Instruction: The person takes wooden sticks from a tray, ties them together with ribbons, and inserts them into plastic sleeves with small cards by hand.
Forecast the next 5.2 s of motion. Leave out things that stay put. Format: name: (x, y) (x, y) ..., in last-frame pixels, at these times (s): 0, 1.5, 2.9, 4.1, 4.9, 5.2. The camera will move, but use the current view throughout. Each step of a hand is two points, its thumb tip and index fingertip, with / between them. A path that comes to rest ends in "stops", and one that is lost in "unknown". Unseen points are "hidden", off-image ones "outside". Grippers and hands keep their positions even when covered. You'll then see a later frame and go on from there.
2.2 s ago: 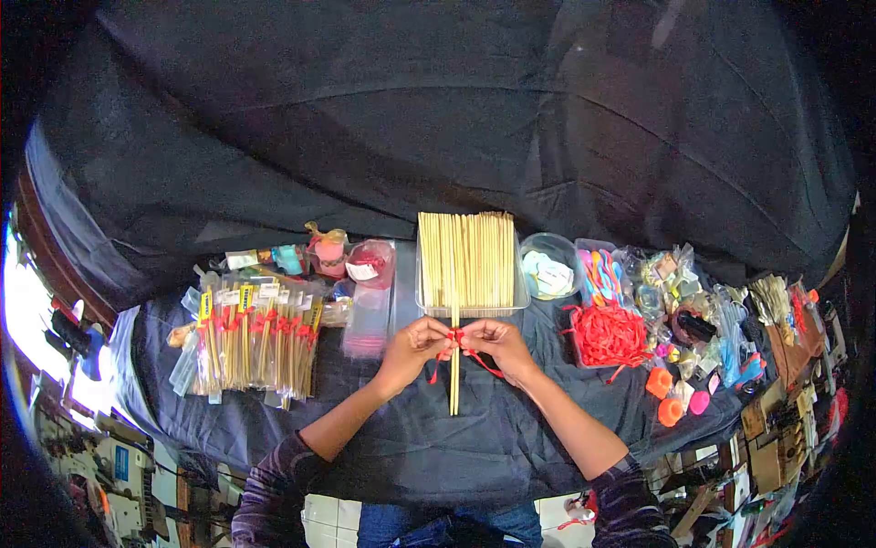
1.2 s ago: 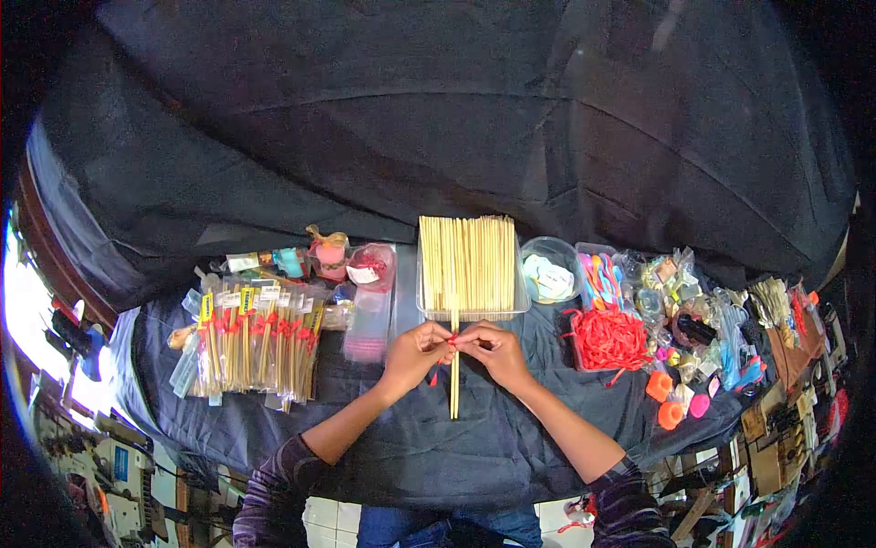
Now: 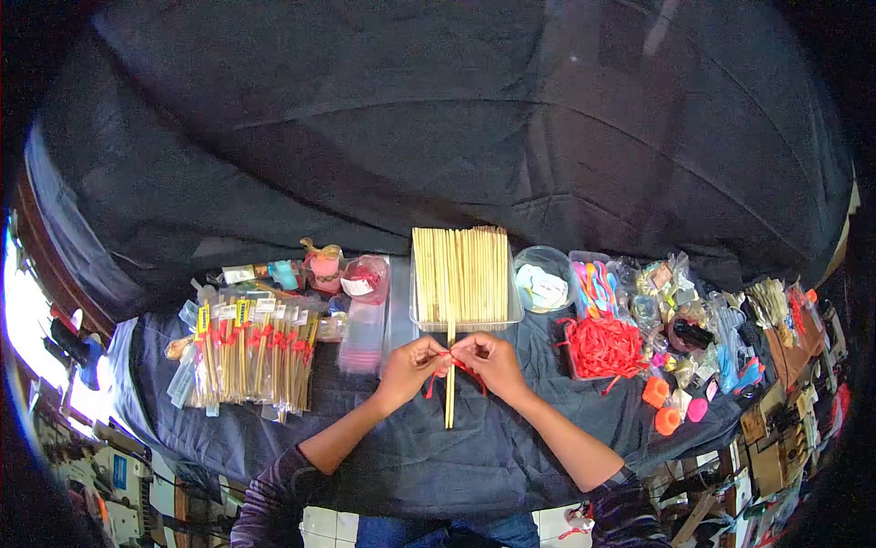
left hand: (445, 358)/(446, 358) (443, 361)/(443, 361) (445, 363)/(441, 360) (443, 364)/(435, 349) (435, 360)/(429, 348) (433, 364)/(432, 356)

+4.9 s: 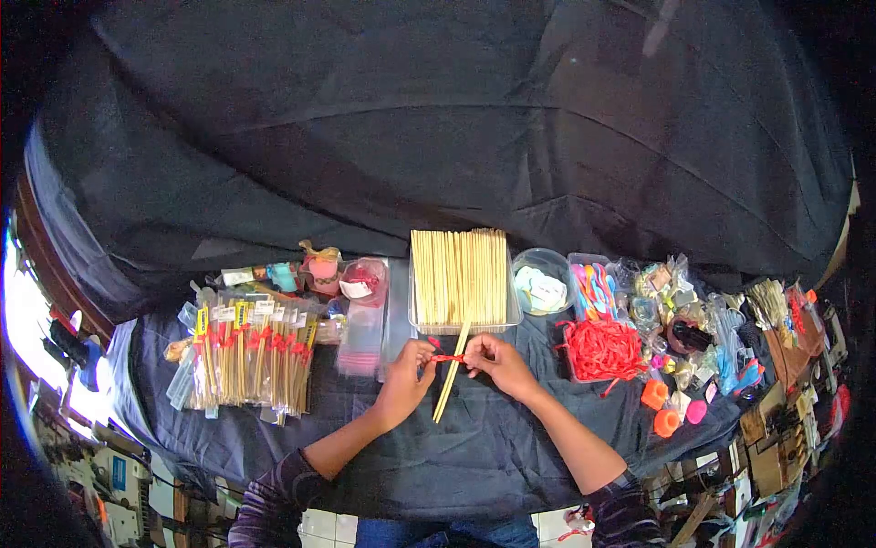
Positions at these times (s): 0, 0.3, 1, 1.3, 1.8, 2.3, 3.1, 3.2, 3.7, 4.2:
left hand: (434, 363)/(427, 351) (432, 367)/(431, 359) (451, 374)/(443, 370) stops
right hand: (465, 357)/(469, 357) (466, 358)/(468, 358) (464, 353)/(465, 352) (467, 357)/(465, 349) (467, 359)/(470, 355) (471, 345)/(470, 345) (467, 350)/(466, 351) (466, 350)/(465, 350) (468, 341)/(466, 342) (472, 337)/(469, 340)

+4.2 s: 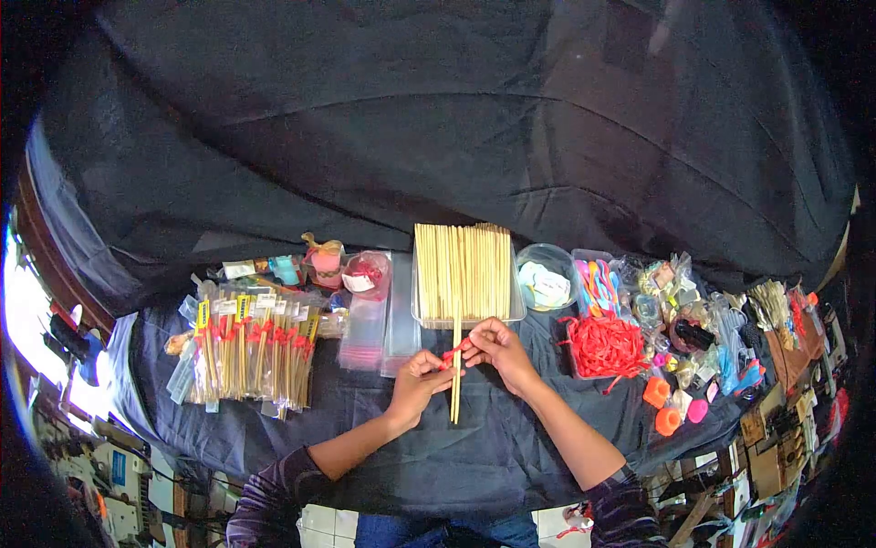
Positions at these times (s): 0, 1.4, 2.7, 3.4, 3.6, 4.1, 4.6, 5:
pair of wooden chopsticks: (457, 364) (459, 365) (454, 367) (449, 365) (451, 367) (455, 367) (465, 369) (483, 357)
red ribbon: (456, 351) (455, 351) (457, 352) (456, 350) (458, 353) (460, 353) (472, 358) (489, 347)
left hand: (453, 370)/(445, 369) (444, 359)/(442, 353) (441, 356)/(440, 352) (437, 356)/(433, 355) (439, 358)/(437, 359) (444, 361)/(445, 366) (448, 355)/(455, 366) (388, 328)/(392, 297)
right hand: (476, 332)/(472, 335) (472, 346)/(469, 336) (476, 346)/(477, 344) (472, 348)/(467, 352) (473, 346)/(472, 352) (476, 342)/(478, 344) (481, 333)/(471, 336) (501, 320)/(491, 324)

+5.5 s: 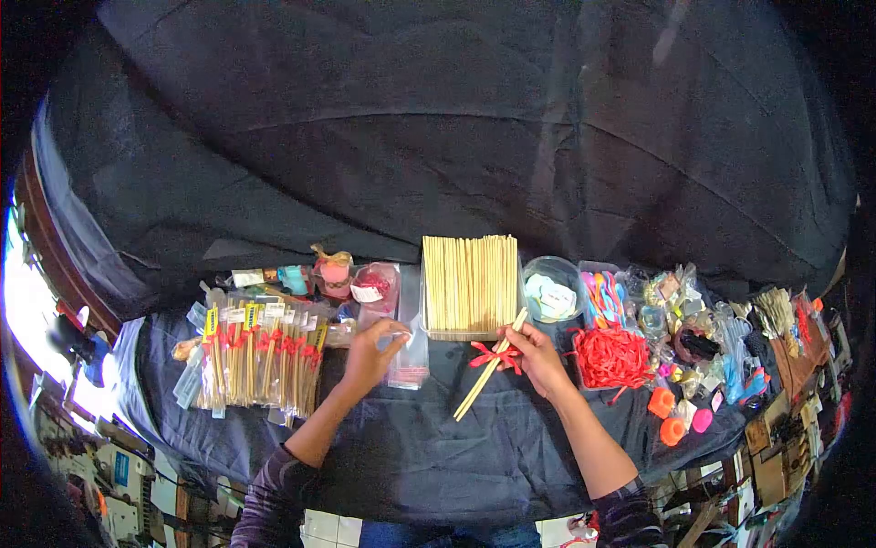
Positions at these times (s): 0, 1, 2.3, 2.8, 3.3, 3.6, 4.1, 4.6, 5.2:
pair of wooden chopsticks: (491, 366) (509, 343) (466, 381) (457, 393) (453, 408) (456, 409) (444, 420) (460, 411) (454, 417)
red ribbon: (497, 356) (520, 332) (477, 374) (469, 380) (464, 384) (470, 382) (452, 401) (461, 390) (454, 401)
clear plastic sleeve: (408, 332) (436, 392) (448, 409) (442, 417) (447, 420) (448, 421) (441, 421) (459, 412) (452, 410)
left hand: (405, 338)/(403, 334) (452, 393)/(443, 376) (458, 376)/(454, 370) (459, 377)/(456, 372) (456, 370)/(456, 360) (455, 372)/(458, 369) (449, 364)/(448, 367) (446, 343)/(447, 345) (440, 349)/(442, 352)
right hand: (512, 329)/(500, 332) (547, 310)/(531, 306) (485, 349)/(491, 326) (472, 361)/(489, 330) (481, 352)/(484, 342) (484, 350)/(490, 339) (466, 373)/(464, 356) (462, 350)/(462, 336) (490, 315)/(484, 307)

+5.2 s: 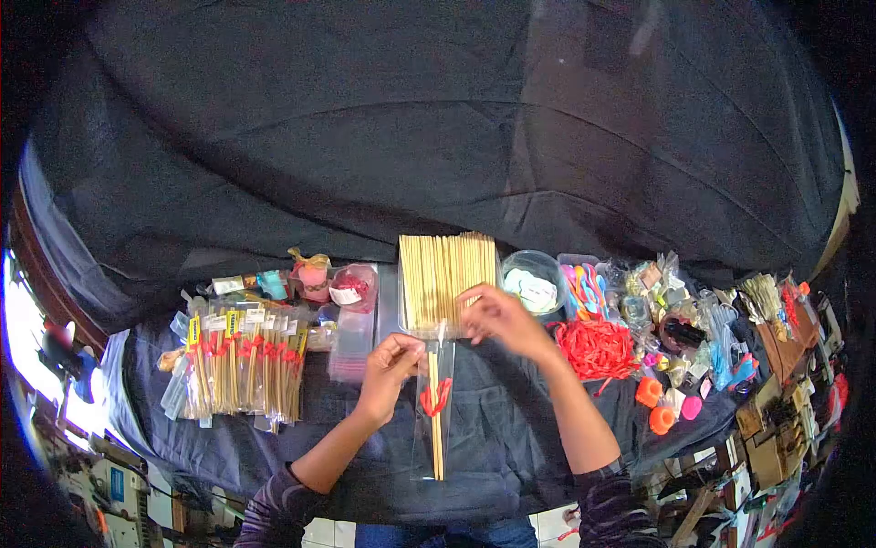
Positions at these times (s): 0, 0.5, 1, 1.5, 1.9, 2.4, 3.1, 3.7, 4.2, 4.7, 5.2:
pair of wooden chopsticks: (437, 416) (439, 417) (439, 416) (439, 414) (439, 414) (438, 417) (438, 419) (434, 420) (434, 406) (428, 405) (421, 402)
red ribbon: (435, 400) (439, 402) (440, 401) (439, 401) (439, 401) (438, 402) (439, 402) (435, 403) (428, 390) (424, 390) (418, 379)
clear plastic sleeve: (434, 410) (436, 410) (438, 410) (435, 410) (435, 410) (434, 412) (434, 413) (431, 412) (429, 402) (425, 402) (417, 400)
small white card: hidden (529, 288) (510, 281) (441, 328) (446, 345) (443, 367) (442, 377) (440, 379) (426, 365) (424, 365) (421, 354)
left hand: (419, 349)/(421, 351) (418, 350)/(421, 349) (424, 353)/(425, 351) (421, 352)/(423, 347) (423, 352)/(423, 346) (423, 353)/(423, 348) (425, 355)/(425, 348) (424, 354)/(423, 344) (406, 342)/(396, 329) (405, 341)/(394, 331) (418, 351)/(419, 338)
right hand: (468, 313)/(461, 305) (535, 297)/(539, 287) (516, 284)/(519, 281) (454, 323)/(447, 317) (459, 334)/(448, 330) (468, 357)/(448, 354) (461, 368)/(450, 364) (458, 369)/(456, 367) (436, 340)/(438, 320) (434, 344)/(429, 334) (430, 328)/(427, 331)

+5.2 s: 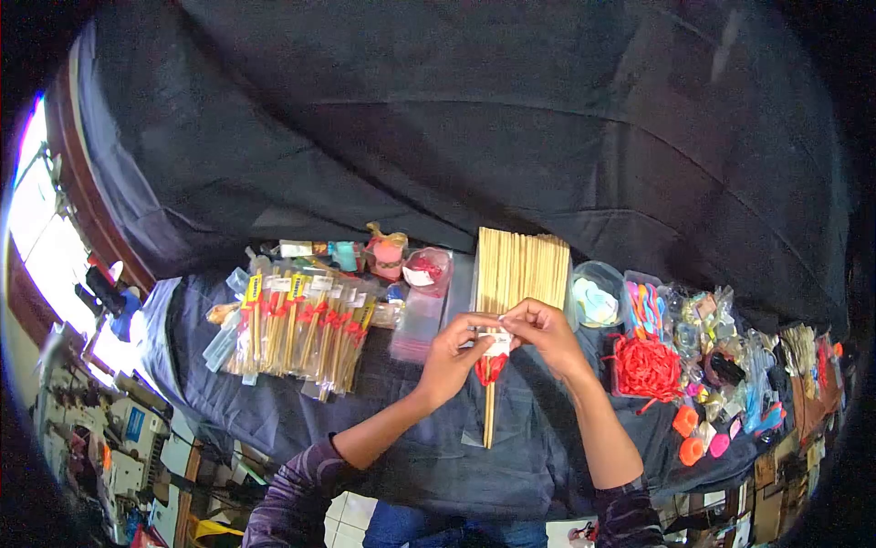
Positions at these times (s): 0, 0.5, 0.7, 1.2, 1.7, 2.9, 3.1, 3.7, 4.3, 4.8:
pair of wooden chopsticks: (490, 390) (333, 333) (293, 324) (288, 326) stops
red ribbon: (491, 367) (338, 313) (301, 298) (297, 305) (287, 307) stops
clear plastic sleeve: (486, 388) (331, 332) (292, 324) (288, 326) stops
small white card: (497, 344) (345, 284) (305, 274) (301, 282) stops
single wooden chopstick: hidden hidden hidden hidden hidden (570, 265) (542, 296) (493, 360) stops
single wooden chopstick: hidden hidden hidden hidden hidden hidden hidden hidden (525, 280) (525, 320)
left hand: (492, 341)/(496, 328) (341, 278)/(343, 259) (307, 275)/(307, 260) (301, 281)/(305, 272) (456, 355)/(467, 332) (478, 378)/(494, 361) (482, 369)/(492, 354) (492, 384)/(486, 364) stops
right hand: (508, 320)/(503, 323) (521, 309)/(511, 306) (531, 303)/(522, 301) (595, 277)/(586, 271) (670, 278)/(666, 272) (577, 217)/(582, 211) (561, 229)/(568, 224) (513, 275)/(515, 264) (526, 239)/(529, 228) (535, 267)/(543, 254)

